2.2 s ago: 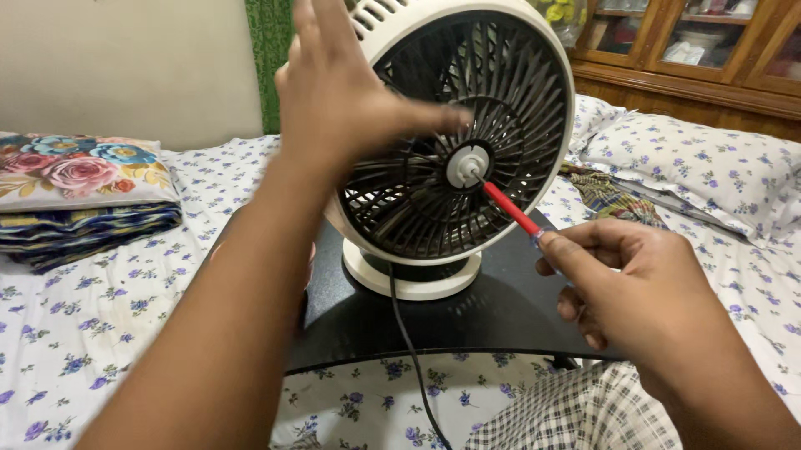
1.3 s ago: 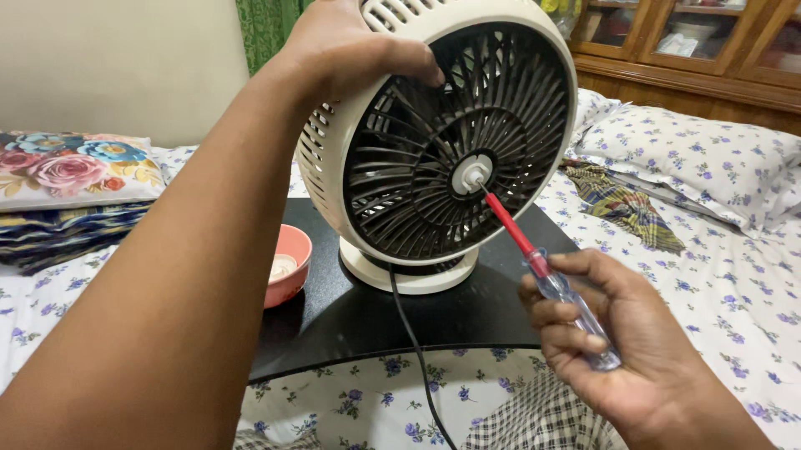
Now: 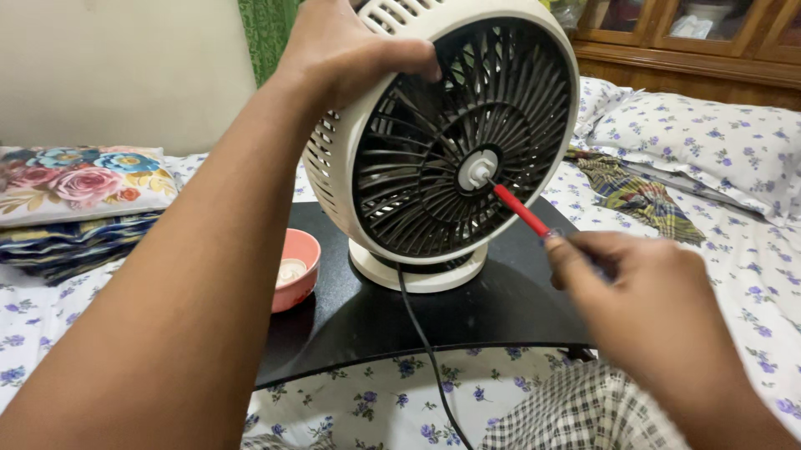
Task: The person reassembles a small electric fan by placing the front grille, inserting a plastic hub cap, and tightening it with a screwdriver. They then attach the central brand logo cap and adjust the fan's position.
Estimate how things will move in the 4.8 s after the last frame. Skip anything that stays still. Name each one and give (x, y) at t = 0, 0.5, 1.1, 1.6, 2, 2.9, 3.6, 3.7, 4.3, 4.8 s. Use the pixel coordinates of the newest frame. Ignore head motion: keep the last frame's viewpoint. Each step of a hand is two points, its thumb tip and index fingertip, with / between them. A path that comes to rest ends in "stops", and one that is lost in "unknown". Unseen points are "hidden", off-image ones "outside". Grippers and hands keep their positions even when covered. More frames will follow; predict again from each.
red screwdriver with clear handle: (551, 236) (544, 257) (560, 263) (554, 238) (557, 253) (558, 256) stops
left hand: (424, 75)/(405, 27) (427, 77)/(391, 9) (424, 79)/(402, 4) (423, 83)/(400, 24) (428, 82)/(405, 33) (424, 85)/(401, 35) (433, 87)/(411, 42) (435, 86)/(415, 48) (432, 85)/(414, 60) (428, 86)/(407, 37)
right hand: (577, 259)/(588, 271) (542, 282)/(556, 276) (573, 254)/(548, 266) (574, 243)/(570, 255) (563, 264)/(561, 275) (567, 284)/(576, 262) (568, 280)/(590, 272) (567, 280)/(593, 268) (576, 278)/(588, 255) (586, 242)/(557, 252)

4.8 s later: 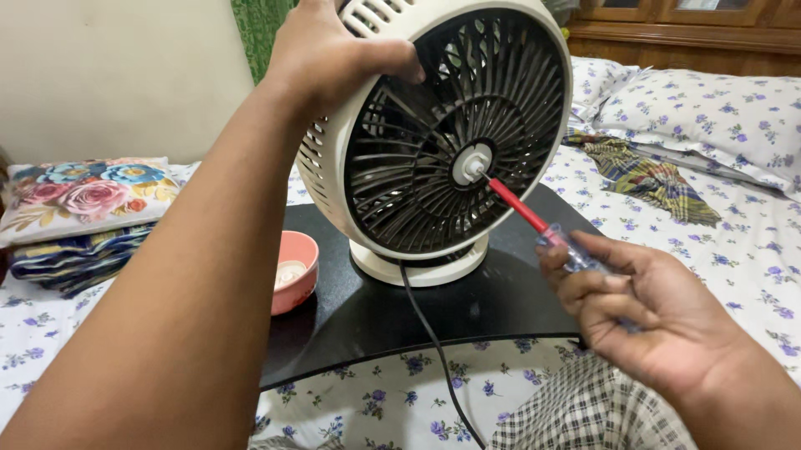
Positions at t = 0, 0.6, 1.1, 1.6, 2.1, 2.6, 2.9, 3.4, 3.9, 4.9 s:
white and black table fan: (437, 138) (437, 142) (436, 136) (436, 139) (437, 137) (435, 138) (415, 135) (422, 136) (417, 137) (421, 129)
red screwdriver with clear handle: (557, 240) (558, 236) (546, 234) (559, 246) (539, 238) (537, 252) (585, 212) (583, 151) (526, 133) (579, 142)
left hand: (405, 76)/(382, 27) (397, 82)/outside (401, 87)/outside (401, 90)/outside (395, 88)/outside (384, 72)/outside (351, 36)/(356, 18) (359, 28)/(365, 33) (356, 28)/(367, 30) (339, 33)/(356, 29)
right hand: (579, 226)/(551, 239) (566, 232)/(556, 251) (551, 258)/(575, 244) (584, 232)/(564, 253) (542, 255)/(558, 253) (555, 240)/(530, 259) (586, 230)/(588, 247) (577, 171)/(597, 124) (536, 152)/(555, 123) (598, 165)/(605, 140)

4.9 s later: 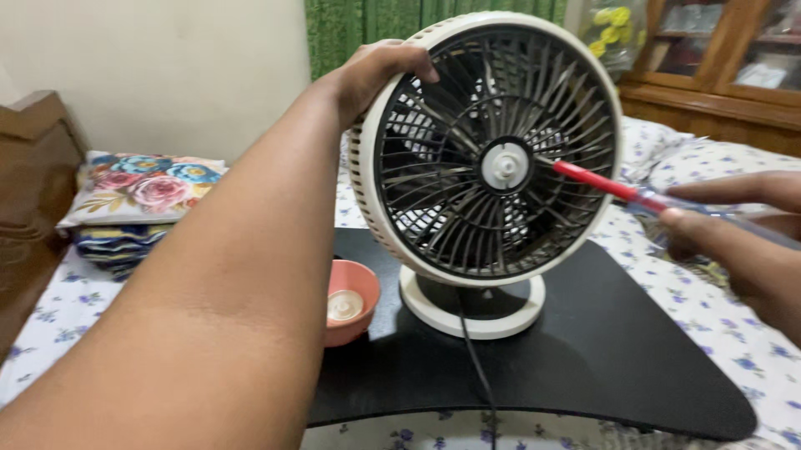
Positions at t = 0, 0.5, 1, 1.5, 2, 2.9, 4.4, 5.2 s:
white and black table fan: (486, 169) (491, 168) (492, 168) (491, 170) (488, 174) (501, 176) (500, 178) (494, 177)
red screwdriver with clear handle: (651, 202) (637, 219) (633, 219) (620, 219) (608, 222) (607, 221) (585, 218) (595, 222)
left hand: (424, 74)/(437, 70) (430, 74)/(442, 70) (432, 76)/(444, 78) (435, 78)/(444, 68) (431, 84)/(436, 65) (441, 83)/(453, 68) (438, 83)/(449, 66) (453, 86)/(453, 54)
right hand: (672, 230)/(679, 205) (661, 245)/(678, 225) (655, 241)/(666, 225) (631, 237)/(652, 223) (616, 234)/(628, 215) (608, 236)/(623, 217) (584, 234)/(607, 208) (605, 231)/(620, 241)

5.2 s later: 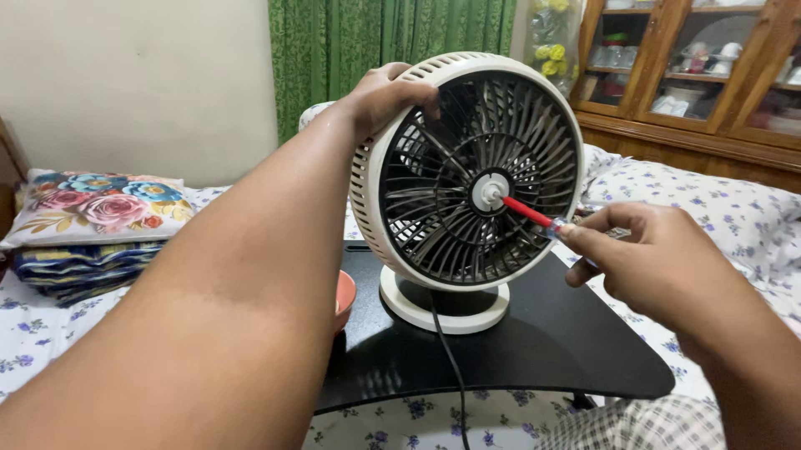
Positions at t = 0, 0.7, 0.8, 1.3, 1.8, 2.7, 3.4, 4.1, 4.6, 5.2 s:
red screwdriver with clear handle: (553, 226) (562, 255) (558, 260) (544, 266) (555, 282) (542, 280) (552, 291) (561, 289) (557, 287) (554, 283)
left hand: (429, 111)/(426, 82) (436, 125)/(424, 72) (439, 126)/(423, 73) (438, 132)/(424, 80) (435, 134)/(422, 73) (436, 136)/(419, 71) (443, 137)/(420, 66) (437, 141)/(414, 65) (436, 140)/(428, 79) (443, 141)/(416, 67)
right hand: (561, 233)/(574, 242) (565, 258)/(566, 256) (570, 268)/(566, 285) (542, 274)/(554, 269) (575, 272)/(558, 292) (547, 287)/(540, 314) (555, 311)/(566, 294) (577, 286)/(556, 309) (580, 282)/(558, 293) (553, 310)/(571, 283)

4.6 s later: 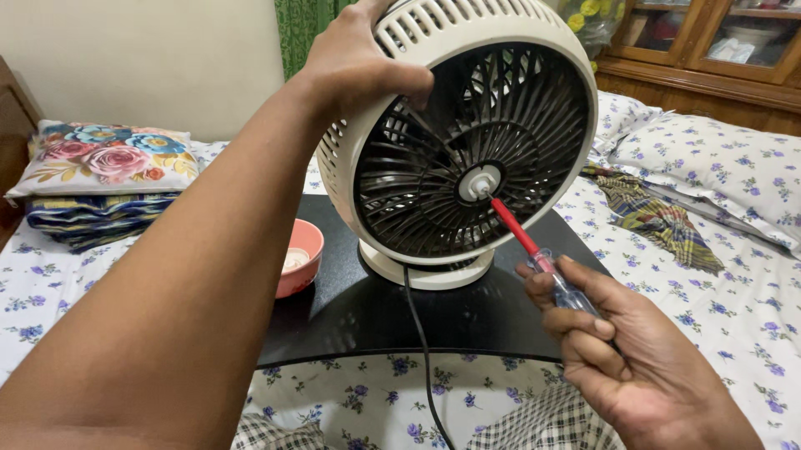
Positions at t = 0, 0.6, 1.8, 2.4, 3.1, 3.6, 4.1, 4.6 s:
red screwdriver with clear handle: (547, 265) (544, 261) (538, 254) (705, 237) (550, 230) (547, 232) (544, 233) (540, 264)
round white logo cap: (295, 260) (295, 260) (295, 260) (295, 260) (295, 260) (295, 260) (295, 260) (301, 276)
left hand: (417, 92)/(412, 17) (424, 93)/(399, 1) (420, 97)/(412, 10) (420, 79)/(424, 7) (391, 85)/(358, 1) (348, 115)/(357, 126) (336, 102)/(364, 117) (300, 283)/(301, 254)
right hand: (573, 260)/(548, 271) (539, 290)/(565, 260) (543, 265)/(534, 274) (709, 246)/(711, 226) (559, 188)/(540, 196) (561, 167)/(533, 190) (560, 165)/(537, 193) (541, 257)/(541, 250)

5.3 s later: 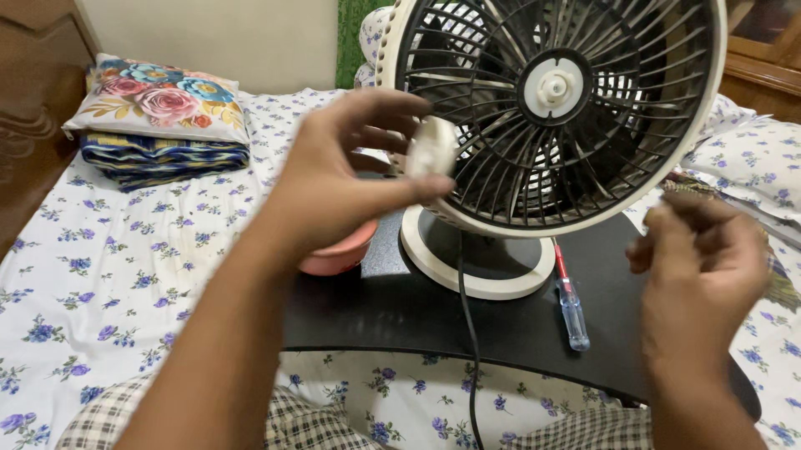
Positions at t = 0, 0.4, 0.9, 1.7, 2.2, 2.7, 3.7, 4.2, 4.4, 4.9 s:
white and black table fan: (538, 115) (534, 110) (533, 110) (540, 110) (540, 110) (533, 112) (519, 116) stops
round white logo cap: (432, 150) (461, 165) (444, 141) (480, 128) (599, 162) (591, 158) (582, 95) stops
left hand: (439, 193)/(419, 107) (477, 199)/(427, 103) (455, 179)/(409, 88) (475, 164)/(423, 67) (539, 155)/(480, 89) (432, 76)/(436, 88) (456, 103)/(397, 113) (457, 103)/(402, 113) (457, 103)/(406, 112) (456, 104)/(415, 110)
right hand: (660, 212)/(670, 209) (564, 181)/(588, 159) (560, 225)/(592, 179) (561, 217)/(592, 164) (537, 200)/(590, 106) (543, 191)/(600, 133) (551, 136)/(606, 71) (578, 151)/(571, 77) (568, 157)/(562, 90) (576, 140)/(608, 50)

